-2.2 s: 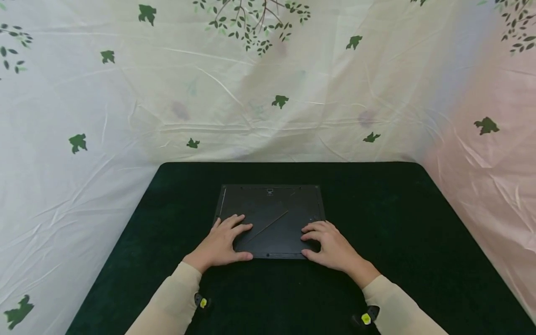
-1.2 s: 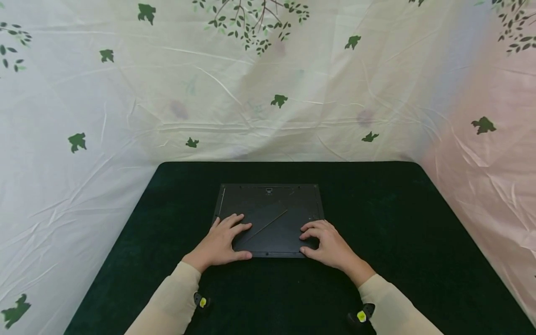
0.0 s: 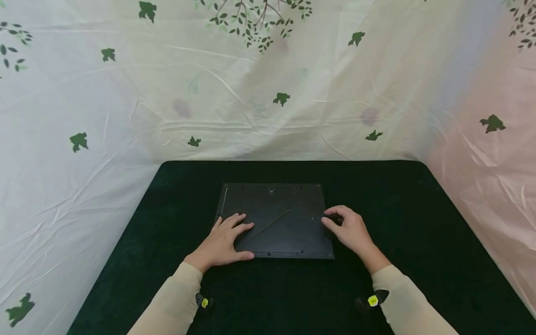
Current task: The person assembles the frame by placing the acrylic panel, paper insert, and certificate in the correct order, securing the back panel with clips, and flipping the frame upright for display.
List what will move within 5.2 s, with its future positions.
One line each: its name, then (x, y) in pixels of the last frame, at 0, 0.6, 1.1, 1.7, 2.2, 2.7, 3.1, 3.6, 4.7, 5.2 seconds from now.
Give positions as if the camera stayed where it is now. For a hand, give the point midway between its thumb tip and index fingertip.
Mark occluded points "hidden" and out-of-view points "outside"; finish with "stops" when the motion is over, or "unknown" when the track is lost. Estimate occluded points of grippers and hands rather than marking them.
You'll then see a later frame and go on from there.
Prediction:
right hand: (322, 217) (322, 199) (320, 201) (320, 201) (318, 193) (318, 194) (317, 193) (317, 194) (329, 211) (317, 224)

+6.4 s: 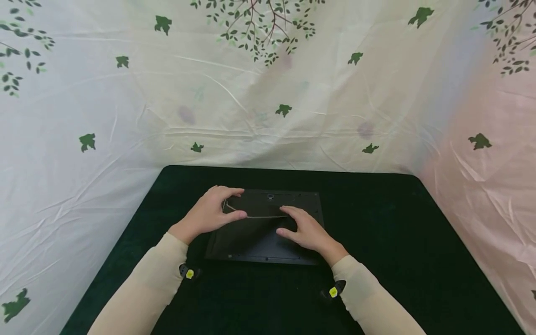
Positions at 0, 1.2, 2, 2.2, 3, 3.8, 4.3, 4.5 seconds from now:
left hand: (246, 203) (241, 192) (240, 248) (239, 250) stops
right hand: (279, 218) (273, 206) stops

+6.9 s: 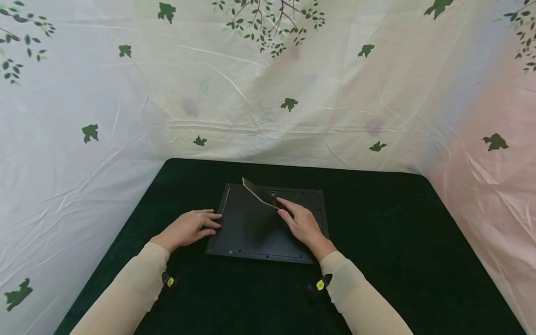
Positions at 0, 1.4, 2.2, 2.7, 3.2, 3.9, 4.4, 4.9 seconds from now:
left hand: (219, 230) (220, 229) (219, 227) (211, 222) (213, 221) (238, 192) (241, 196) (241, 198)
right hand: (279, 204) (278, 202) (277, 203) (272, 211) (271, 213) (300, 205) (321, 201) (319, 200)

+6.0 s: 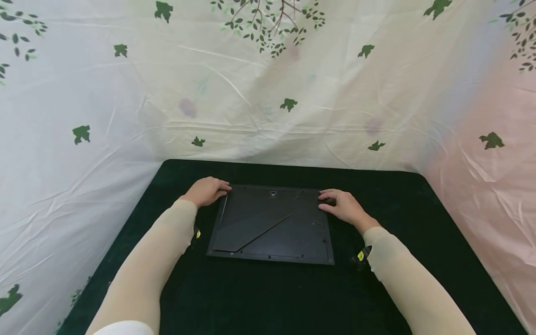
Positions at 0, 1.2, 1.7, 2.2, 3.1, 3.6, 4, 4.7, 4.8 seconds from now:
left hand: (229, 192) (230, 192) (231, 191) (236, 189) (246, 195) (247, 196) (246, 198) (247, 200) (250, 207)
right hand: (319, 203) (320, 202) (319, 202) (319, 202) (320, 202) (321, 202) (320, 202) (309, 197) (307, 196)

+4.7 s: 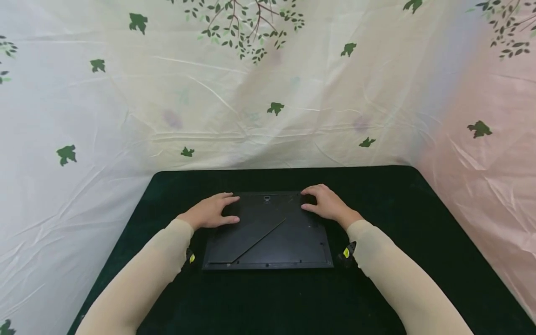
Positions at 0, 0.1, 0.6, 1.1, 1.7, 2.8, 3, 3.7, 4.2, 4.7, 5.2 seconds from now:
black picture frame with kickstand: (267, 229) (267, 229) (267, 229) (267, 229) (267, 229) (268, 229) (268, 229) (268, 229) (270, 228) (273, 220) (279, 212)
left hand: (240, 209) (243, 216) (248, 228) (248, 228) (247, 228) (239, 227) (239, 228) (238, 229) (239, 228) (241, 221) (245, 217)
right hand: (303, 200) (300, 199) (298, 200) (298, 201) (299, 201) (309, 224) (308, 225) unknown

